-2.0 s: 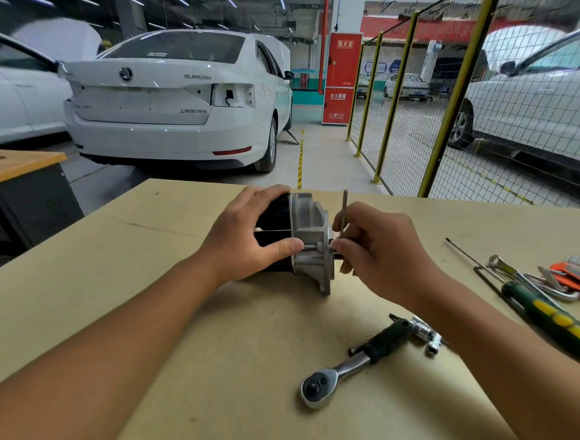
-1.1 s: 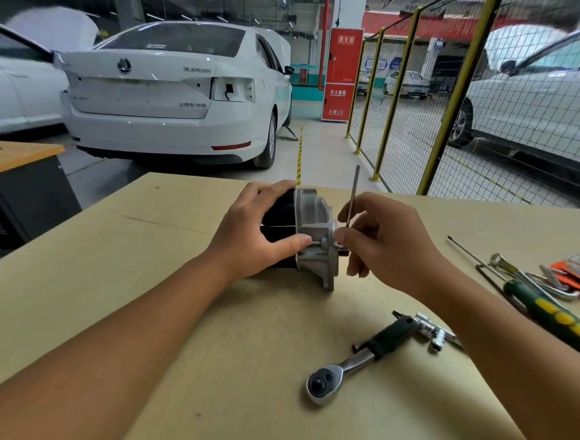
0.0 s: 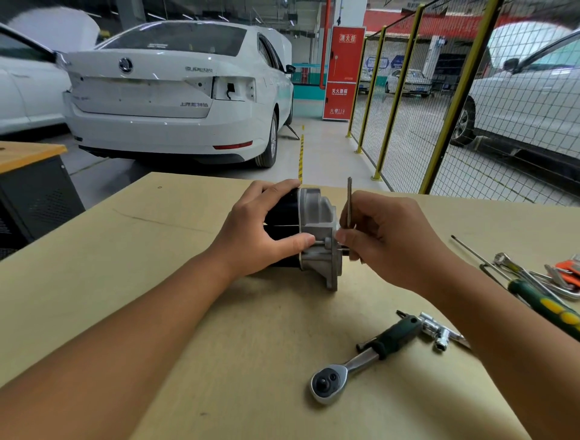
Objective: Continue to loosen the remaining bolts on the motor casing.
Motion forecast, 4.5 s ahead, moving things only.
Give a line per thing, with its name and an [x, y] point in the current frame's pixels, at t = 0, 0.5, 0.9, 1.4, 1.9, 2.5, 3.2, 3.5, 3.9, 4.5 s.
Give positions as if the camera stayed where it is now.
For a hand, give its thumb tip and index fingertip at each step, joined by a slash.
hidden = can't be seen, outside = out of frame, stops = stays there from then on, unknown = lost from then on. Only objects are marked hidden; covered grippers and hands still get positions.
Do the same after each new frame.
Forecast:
silver L-shaped hex key: [349, 205] [357, 210] [363, 213] [371, 218] [353, 200] [348, 207] [349, 208] [350, 209] [351, 213] [354, 236]
left hand: [309, 237]/[296, 180] [318, 205]/[302, 185] [315, 202]/[302, 189] [311, 215]/[297, 184] [311, 237]/[299, 182] [309, 222]/[298, 182] [307, 210]/[298, 186] [308, 205]/[299, 182] [311, 196]/[300, 188] [313, 192]/[299, 190]
right hand: [340, 230]/[351, 230] [364, 165]/[353, 213] [319, 224]/[326, 260] [351, 243]/[352, 243] [344, 235]/[346, 236] [344, 234]/[351, 232] [343, 231]/[349, 234] [342, 231]/[346, 233] [355, 181]/[341, 213] [358, 190]/[348, 224]

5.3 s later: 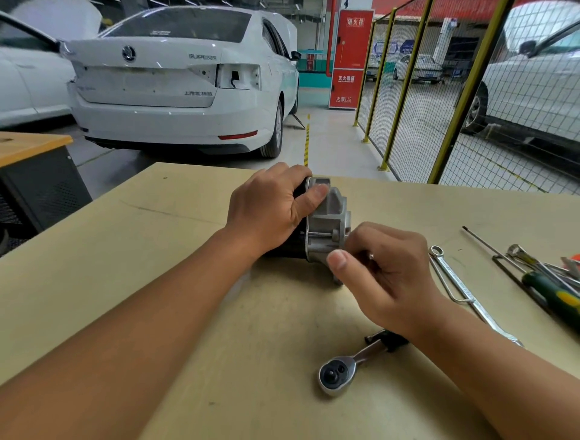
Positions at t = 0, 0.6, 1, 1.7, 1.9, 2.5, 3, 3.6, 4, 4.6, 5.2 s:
silver L-shaped hex key: [370, 257] [362, 301] [380, 269] [363, 158] [354, 163] [365, 232] [379, 255] [374, 192] [360, 186] [355, 211] [368, 187]
left hand: [322, 182]/[305, 177] [321, 182]/[306, 176] [319, 182]/[305, 176] [319, 181]/[306, 173] [320, 182]/[304, 178] [320, 183]/[306, 177] [321, 183]/[306, 177] [321, 209]/[307, 173] [320, 231]/[303, 172] [319, 231]/[304, 172] [316, 225]/[303, 170]
right hand: [336, 243]/[352, 266] [328, 290]/[361, 305] [333, 244]/[363, 281] [326, 149]/[353, 196] [317, 154]/[344, 204] [323, 210]/[359, 245] [328, 232]/[353, 272] [353, 210]/[353, 220] [349, 222]/[354, 221] [351, 229]/[363, 232] [351, 221]/[357, 213]

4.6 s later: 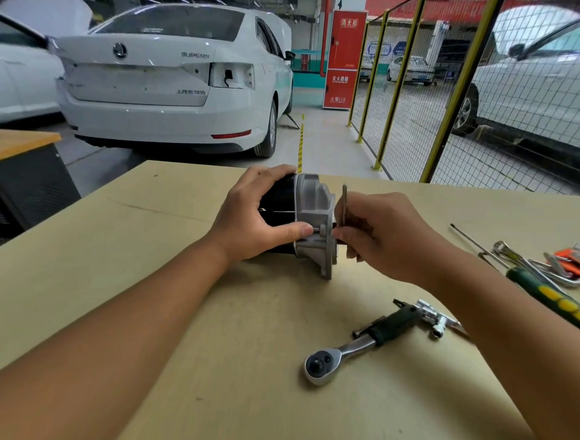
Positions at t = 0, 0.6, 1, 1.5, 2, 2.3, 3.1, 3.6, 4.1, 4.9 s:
silver L-shaped hex key: [343, 208] [356, 184] [353, 192] [353, 190] [347, 205] [361, 222] [343, 192] [346, 191] [355, 186] [344, 182]
right hand: [339, 225]/[350, 229] [339, 218]/[345, 210] [333, 221]/[341, 222] [340, 217]/[344, 212] [339, 222]/[343, 227] [341, 233]/[346, 236] [336, 219]/[344, 218] [334, 220]/[349, 221] [339, 211]/[350, 217] [333, 215]/[348, 217]

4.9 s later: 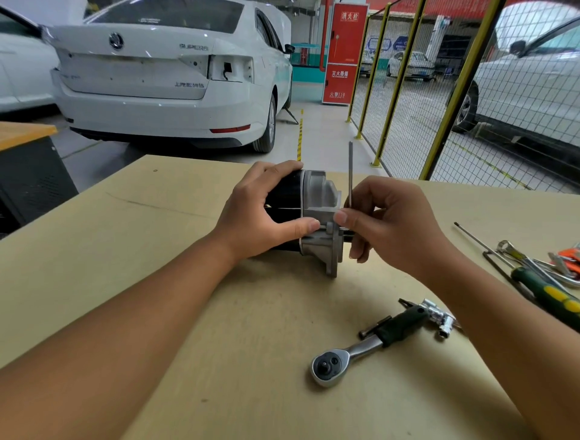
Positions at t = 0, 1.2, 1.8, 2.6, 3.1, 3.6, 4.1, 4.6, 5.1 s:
silver L-shaped hex key: [351, 180] [352, 217] [361, 193] [349, 177] [370, 184] [352, 179] [356, 225] [358, 183] [356, 190]
right hand: [340, 213]/[354, 215] [343, 229]/[356, 232] [346, 221]/[353, 220] [342, 211]/[347, 215] [347, 220]/[355, 219] [341, 213]/[344, 206] [344, 234]/[354, 234] [341, 212]/[348, 212] [351, 214]/[353, 220]

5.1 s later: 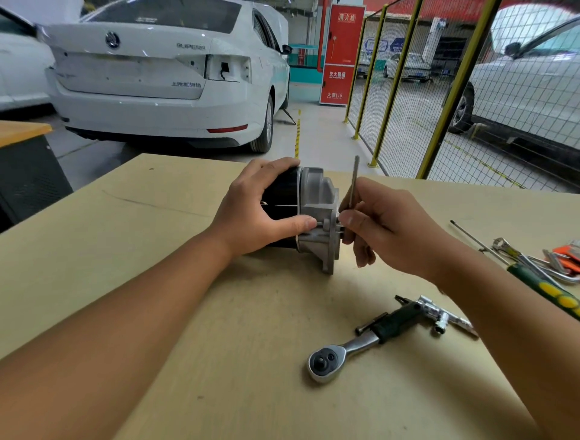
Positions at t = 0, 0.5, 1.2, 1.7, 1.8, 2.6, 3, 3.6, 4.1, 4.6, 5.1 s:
silver L-shaped hex key: [353, 187] [366, 199] [355, 250] [354, 176] [354, 193] [355, 183] [355, 191] [355, 184] [355, 177] [355, 183] [356, 190]
right hand: [347, 211]/[350, 217] [344, 226]/[349, 227] [351, 235]/[356, 239] [342, 212]/[344, 211] [341, 225]/[345, 228] [339, 212]/[345, 209] [338, 214]/[343, 217] [339, 218]/[356, 218] [340, 212]/[354, 217] [340, 214]/[357, 222] [340, 223]/[353, 227]

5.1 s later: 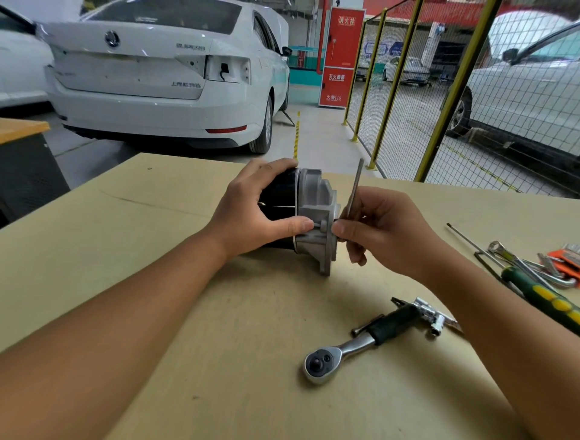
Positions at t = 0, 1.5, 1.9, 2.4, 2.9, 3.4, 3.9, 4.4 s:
silver L-shaped hex key: [353, 191] [352, 243] [357, 183] [339, 225] [358, 184] [350, 255] [358, 188] [361, 231]
right hand: [338, 224]/[351, 229] [339, 229]/[346, 237] [340, 202]/[346, 223] [338, 231]/[338, 236] [340, 208]/[345, 209] [349, 235]/[349, 240] [340, 212]/[345, 206] [344, 232]/[350, 236]

